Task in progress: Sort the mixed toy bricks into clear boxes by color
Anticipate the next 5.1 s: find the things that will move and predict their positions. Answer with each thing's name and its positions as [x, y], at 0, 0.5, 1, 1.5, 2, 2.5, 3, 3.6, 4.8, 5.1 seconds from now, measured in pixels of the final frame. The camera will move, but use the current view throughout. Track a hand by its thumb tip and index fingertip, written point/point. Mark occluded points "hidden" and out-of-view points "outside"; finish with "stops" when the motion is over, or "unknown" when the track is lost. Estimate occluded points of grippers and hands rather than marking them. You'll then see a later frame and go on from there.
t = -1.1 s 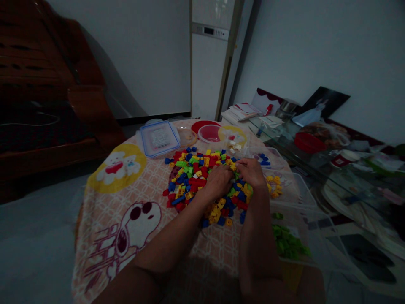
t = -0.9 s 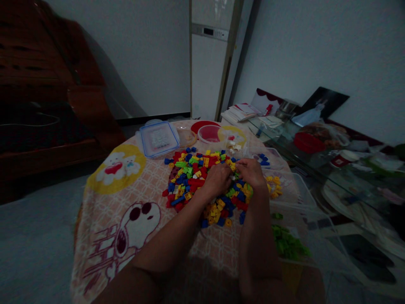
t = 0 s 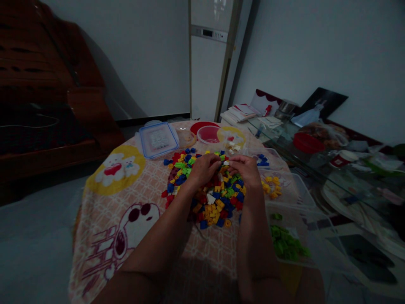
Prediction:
white toy brick: hidden [220, 177] [220, 177] [221, 177] [232, 160] hidden hidden hidden hidden hidden
white toy brick: hidden hidden hidden hidden hidden hidden hidden hidden [220, 167] [244, 147]
left hand: [219, 163]/[221, 163] [212, 161]/[215, 161] [204, 157]/[208, 157] [204, 157]/[208, 156] [204, 156]/[207, 156] [201, 156]/[204, 155] [192, 173]/[193, 174] [200, 176]/[203, 168] [210, 164]/[213, 160] [208, 164]/[211, 160]
right hand: [228, 163]/[228, 162] [240, 156]/[240, 150] [222, 174]/[222, 177] [219, 173]/[221, 176] [230, 165]/[233, 168] [239, 155]/[241, 152] [230, 163]/[228, 162] [228, 161]/[227, 162] [220, 168]/[222, 166] [237, 154]/[243, 146]

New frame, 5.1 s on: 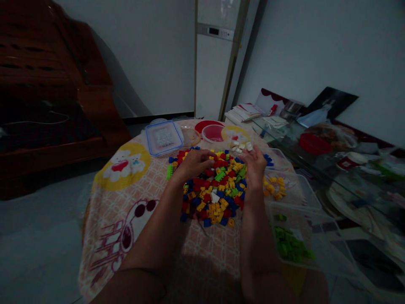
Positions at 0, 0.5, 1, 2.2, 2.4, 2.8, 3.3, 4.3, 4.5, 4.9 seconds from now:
white sloped toy brick: [215, 198] [215, 198] hidden [210, 172] [210, 173] hidden hidden hidden hidden hidden
white toy brick: hidden hidden hidden [213, 186] [213, 186] [213, 186] [213, 187] [217, 167] [215, 167] hidden
left hand: [213, 162]/[216, 158] [211, 161]/[215, 157] [219, 201]/[237, 176] [200, 153]/[202, 147] [200, 153]/[202, 147] [206, 164]/[207, 166] [210, 182]/[212, 182] [215, 167]/[213, 171] [213, 163]/[210, 168] [200, 174]/[199, 171]
right hand: [242, 154]/[248, 146] [252, 156]/[251, 155] [244, 156]/[242, 157] [209, 177]/[206, 171] [210, 178]/[208, 172] [232, 156]/[237, 148] [237, 155]/[235, 153] [214, 167]/[215, 166] [215, 167]/[216, 166] [242, 148]/[245, 143]

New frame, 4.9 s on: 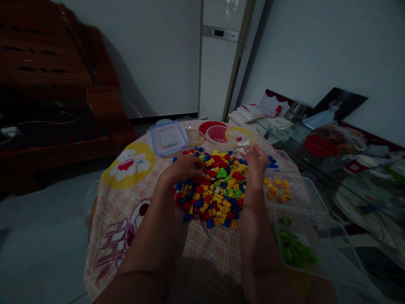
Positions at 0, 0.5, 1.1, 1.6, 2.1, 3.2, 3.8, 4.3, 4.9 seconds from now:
long red toy brick: hidden hidden [212, 166] [225, 143] hidden hidden hidden hidden hidden
left hand: [203, 174]/[203, 172] [197, 183]/[201, 178] [209, 162]/[207, 167] [204, 153]/[205, 152] [207, 156]/[209, 155] [216, 163]/[218, 159] [213, 160]/[214, 158] [212, 160]/[213, 157] [211, 166]/[215, 153]
right hand: [246, 149]/[249, 144] [241, 154]/[240, 154] [212, 165]/[212, 163] [225, 153]/[227, 146] [226, 159]/[223, 157] [219, 158]/[219, 158] [223, 161]/[223, 160] [225, 151]/[226, 145] [211, 159]/[213, 160]

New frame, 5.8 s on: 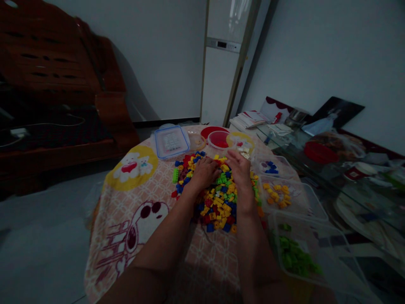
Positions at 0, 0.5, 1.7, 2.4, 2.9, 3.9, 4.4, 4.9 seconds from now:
left hand: [220, 171]/[218, 169] [218, 169]/[217, 171] [211, 164]/[213, 164] [210, 175]/[215, 175] [211, 175]/[217, 172] [217, 168]/[221, 159] [210, 161]/[213, 157] [212, 164]/[215, 161]
right hand: [225, 158]/[227, 150] [230, 162]/[227, 159] [225, 164]/[225, 162] [230, 159]/[229, 157] [228, 161]/[226, 161] [218, 167]/[217, 165] [229, 157]/[233, 147] [240, 172]/[240, 175]

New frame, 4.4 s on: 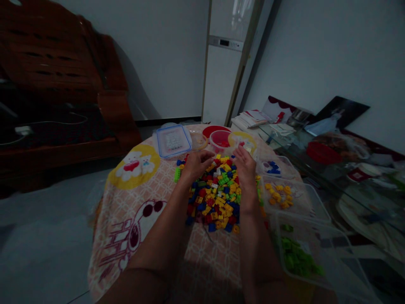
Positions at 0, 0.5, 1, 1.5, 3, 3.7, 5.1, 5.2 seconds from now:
left hand: [212, 160]/[215, 157] [214, 163]/[216, 161] [217, 165]/[220, 163] [216, 165]/[219, 164] [217, 166]/[219, 163] [219, 176]/[225, 174] [221, 170]/[225, 164] [222, 170]/[226, 163]
right hand: [231, 156]/[234, 147] [242, 172]/[241, 175] [230, 174]/[228, 172] [225, 176]/[226, 177] [224, 178]/[220, 175] [230, 168]/[230, 166] [228, 164]/[228, 163] [223, 167]/[222, 164]

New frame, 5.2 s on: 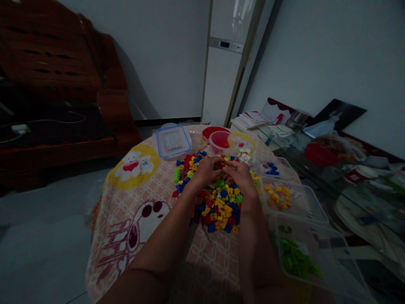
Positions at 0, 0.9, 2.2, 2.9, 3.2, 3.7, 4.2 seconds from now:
green toy brick: hidden hidden hidden [220, 183] [220, 183] [221, 178] [240, 169]
left hand: [222, 171]/[226, 164] [195, 154]/[198, 152] [195, 156]/[198, 154] [200, 157]/[202, 155] [201, 159]/[202, 158] [201, 161]/[203, 159] [204, 162]/[205, 161]
right hand: [223, 168]/[222, 165] [239, 140]/[237, 138] [239, 152]/[243, 151] [239, 158]/[238, 162] [242, 166]/[240, 167] [220, 182]/[217, 176] [235, 172]/[235, 167]

